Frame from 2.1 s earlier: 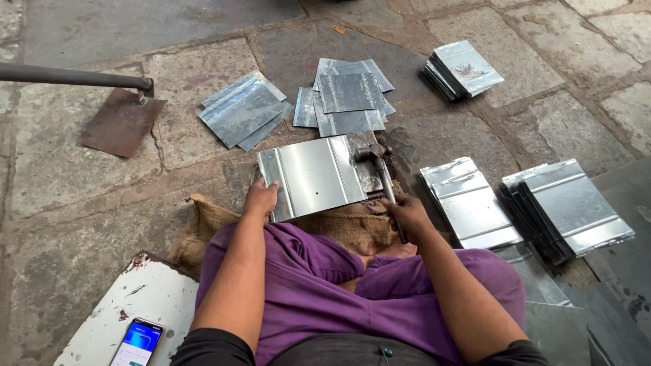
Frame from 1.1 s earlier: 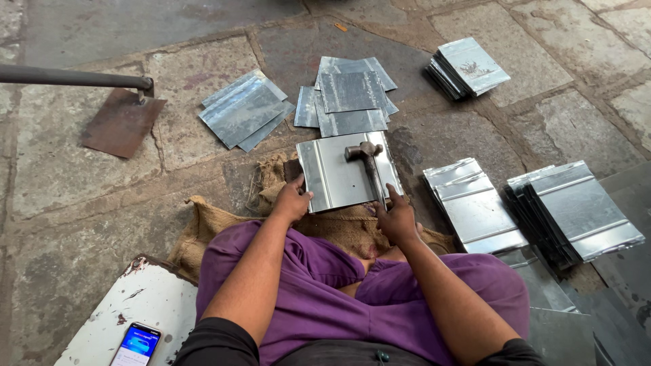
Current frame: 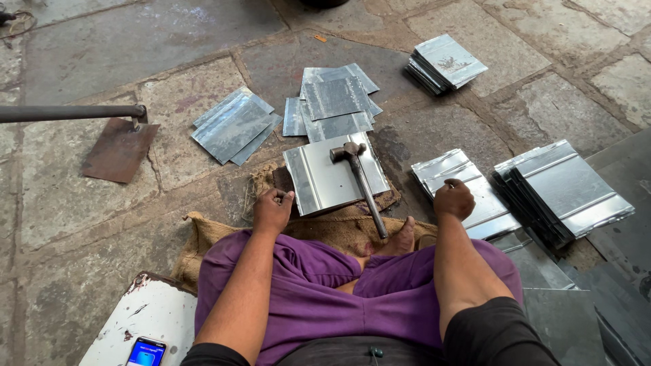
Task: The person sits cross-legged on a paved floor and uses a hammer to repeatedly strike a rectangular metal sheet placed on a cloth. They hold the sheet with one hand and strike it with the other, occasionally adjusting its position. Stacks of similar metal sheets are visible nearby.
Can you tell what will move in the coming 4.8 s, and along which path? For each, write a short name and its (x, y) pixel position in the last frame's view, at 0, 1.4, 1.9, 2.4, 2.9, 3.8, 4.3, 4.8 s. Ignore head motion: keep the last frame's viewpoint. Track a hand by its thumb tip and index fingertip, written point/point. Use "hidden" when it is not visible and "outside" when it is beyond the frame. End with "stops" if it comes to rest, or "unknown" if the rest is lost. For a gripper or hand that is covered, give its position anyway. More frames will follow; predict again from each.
ball-peen hammer: (363, 183) (382, 144) (391, 159) (502, 102) (419, 103) (596, 146) (412, 115) (369, 178)
ribbed metal sheet with a small hole: (335, 174) (315, 179) (310, 179) (310, 180) (308, 181) (309, 185) (303, 183) (303, 180)
left hand: (292, 193)/(286, 201) (278, 179)/(265, 180) (284, 176)/(266, 180) (283, 179)/(266, 182) (280, 179)/(263, 182) (281, 182)/(264, 185) (274, 181)/(262, 187) (273, 179)/(261, 187)
right hand: (447, 186)/(446, 182) (386, 184)/(384, 183) (390, 186)/(393, 174) (447, 162)/(446, 144) (422, 149)/(416, 149) (524, 175)/(527, 146) (417, 160)/(418, 158) (380, 211)/(381, 204)

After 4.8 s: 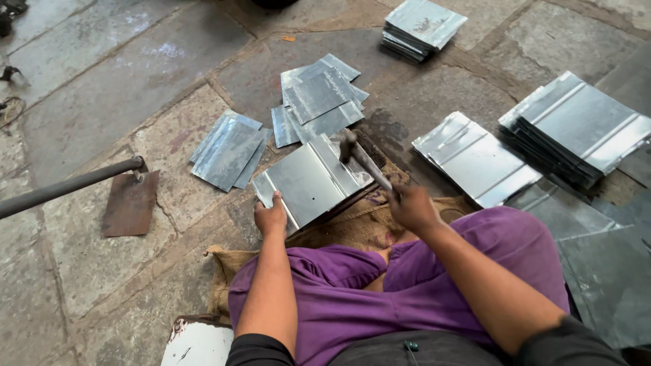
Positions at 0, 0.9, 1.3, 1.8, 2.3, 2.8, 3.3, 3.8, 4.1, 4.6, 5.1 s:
ball-peen hammer: (369, 166) (382, 134) (381, 173) (393, 176) (441, 132) (422, 150) (467, 127) (373, 153) (368, 167) (373, 177) (376, 179)
ribbed metal sheet with a small hole: (306, 185) (307, 184) (309, 188) (310, 186) (325, 171) (321, 176) (305, 176) (301, 177) stops
left hand: (278, 191)/(269, 202) (279, 192)/(272, 201) (278, 196)/(270, 198) (275, 196)/(274, 201) (285, 195)/(289, 183) (292, 194)/(289, 209) (284, 195)/(268, 196) (281, 192)/(264, 196) stops
right hand: (387, 196)/(387, 189) (408, 177)/(406, 166) (400, 192)/(402, 186) (409, 196)/(408, 204) (434, 165)/(433, 169) (413, 178)/(416, 175) (459, 156)/(458, 157) (380, 165)/(380, 157) (373, 180)/(376, 179) (382, 185)/(383, 180) (386, 188)/(387, 187)

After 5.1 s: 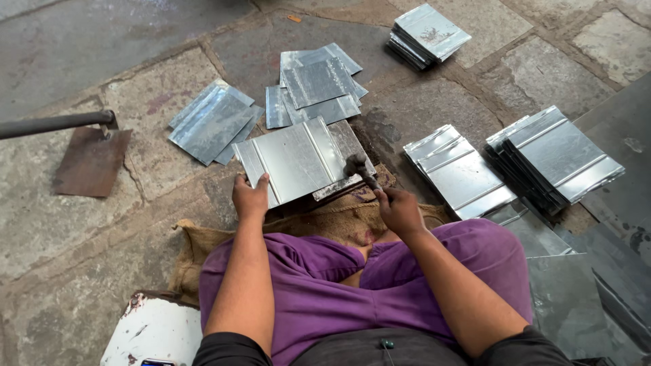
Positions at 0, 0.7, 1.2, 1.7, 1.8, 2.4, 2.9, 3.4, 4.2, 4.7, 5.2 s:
ball-peen hammer: (369, 180) (454, 131) (403, 136) (397, 149) (393, 153) (360, 164) (359, 160) (354, 160) (388, 127) (367, 125) (362, 130)
ribbed metal sheet with a small hole: (290, 163) (293, 166) (292, 167) (295, 175) (294, 172) (291, 174) (292, 175) (294, 176) (296, 181) stops
left hand: (267, 176)/(252, 178) (271, 176)/(256, 176) (268, 180)/(255, 181) (269, 185)/(253, 185) (268, 184)/(255, 184) (265, 187)/(251, 185) (266, 189)/(251, 187) (267, 190)/(252, 190) (269, 194)/(254, 194) (269, 195)/(254, 193) (275, 198)/(257, 197)
right hand: (378, 190)/(378, 190) (445, 161)/(435, 145) (397, 159)/(394, 148) (392, 165)/(392, 153) (386, 170)/(385, 158) (363, 175)/(363, 170) (362, 172)/(362, 170) (361, 172)/(362, 167) (382, 150)/(378, 144) (375, 151)/(371, 142) (371, 151)/(367, 142)

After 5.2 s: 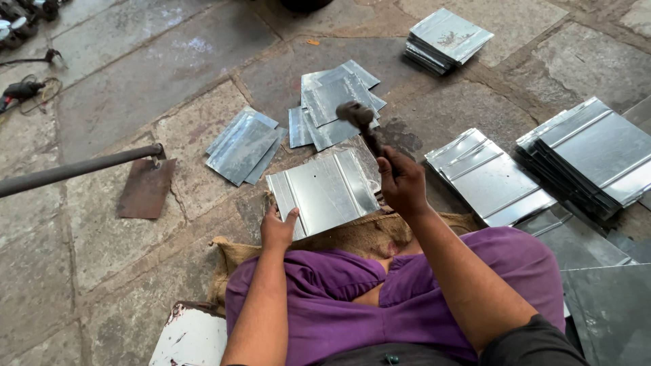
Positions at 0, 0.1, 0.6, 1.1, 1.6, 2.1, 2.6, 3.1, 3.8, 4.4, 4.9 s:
ball-peen hammer: (371, 140) (377, 146) (370, 153) (381, 160) (592, 189) (388, 172) (411, 181) (411, 180) (397, 175) (597, 214) (462, 143)
ribbed metal sheet with a small hole: (322, 194) (323, 195) (323, 194) (318, 187) (308, 173) (307, 174) (289, 182) (299, 163) (330, 190) (318, 183) (320, 181)
left hand: (298, 211)/(283, 210) (297, 210)/(282, 211) (297, 208)/(283, 210) (293, 198)/(278, 201) (289, 189)/(273, 195) (284, 190)/(275, 193) (274, 201)/(265, 200) (346, 154)/(327, 136) (295, 201)/(280, 210) (295, 186)/(269, 192) (296, 185)/(271, 192)
right hand: (382, 160)/(378, 152) (381, 164)/(376, 162) (374, 166)/(376, 160) (386, 173)/(387, 175) (527, 188)/(498, 177) (391, 188)/(397, 188) (403, 188)/(406, 196) (403, 186)/(403, 193) (395, 191)/(399, 194) (500, 189)/(497, 166) (441, 173)/(439, 153)

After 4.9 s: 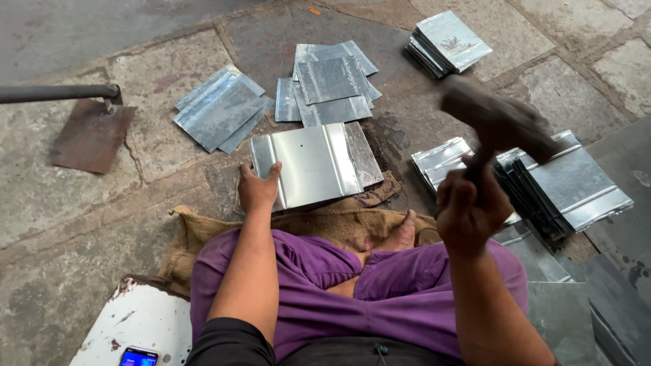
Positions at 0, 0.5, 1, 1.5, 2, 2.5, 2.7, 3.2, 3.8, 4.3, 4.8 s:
ball-peen hammer: (482, 156) (452, 153) (437, 150) (393, 158) (374, 165) (370, 174) (404, 142) (370, 153) (373, 146) (373, 168) (408, 175)
ribbed metal sheet with a small hole: (306, 167) (305, 170) (304, 174) (305, 171) (304, 171) (306, 178) (305, 179) (302, 179) (302, 182) (302, 181) (302, 153)
left hand: (281, 166)/(250, 168) (280, 169)/(250, 169) (277, 168)/(249, 174) (277, 168)/(249, 172) (277, 170)/(250, 173) (280, 174)/(252, 176) (279, 176)/(251, 178) (275, 176)/(248, 175) (275, 180)/(249, 181) (275, 182)/(249, 184) (261, 170)/(257, 166)
right hand: (458, 180)/(454, 161) (434, 181)/(431, 169) (441, 178)/(436, 164) (393, 180)/(393, 176) (378, 183)/(383, 177) (371, 188)/(375, 184) (408, 168)/(407, 157) (378, 172)/(378, 168) (380, 166)/(377, 170) (373, 189)/(376, 185) (403, 179)/(399, 189)

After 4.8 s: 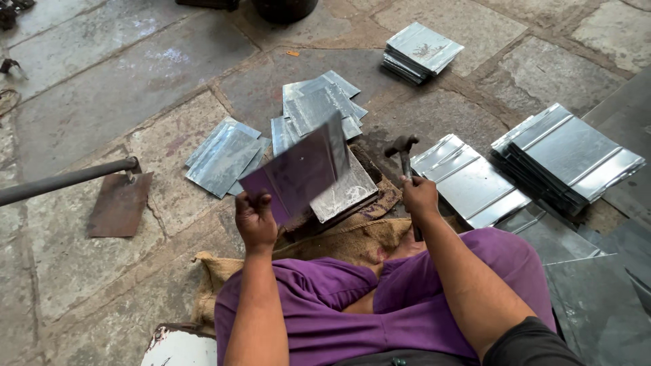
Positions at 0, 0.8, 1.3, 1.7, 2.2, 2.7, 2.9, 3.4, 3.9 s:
ball-peen hammer: (407, 171) (394, 150) (379, 172) (368, 192) (374, 192) (382, 173) (423, 158) (414, 151) (412, 146)
ribbed metal sheet with a small hole: (299, 171) (299, 184) (295, 187) (290, 184) (292, 181) (298, 182) stops
right hand: (402, 175)/(402, 186) (398, 172)/(400, 159) (381, 195)/(383, 185) (378, 207)/(381, 197) (384, 208)/(383, 203) (393, 191)/(393, 182) (416, 181)/(410, 171) (416, 179)/(411, 161) (415, 175)/(406, 159)

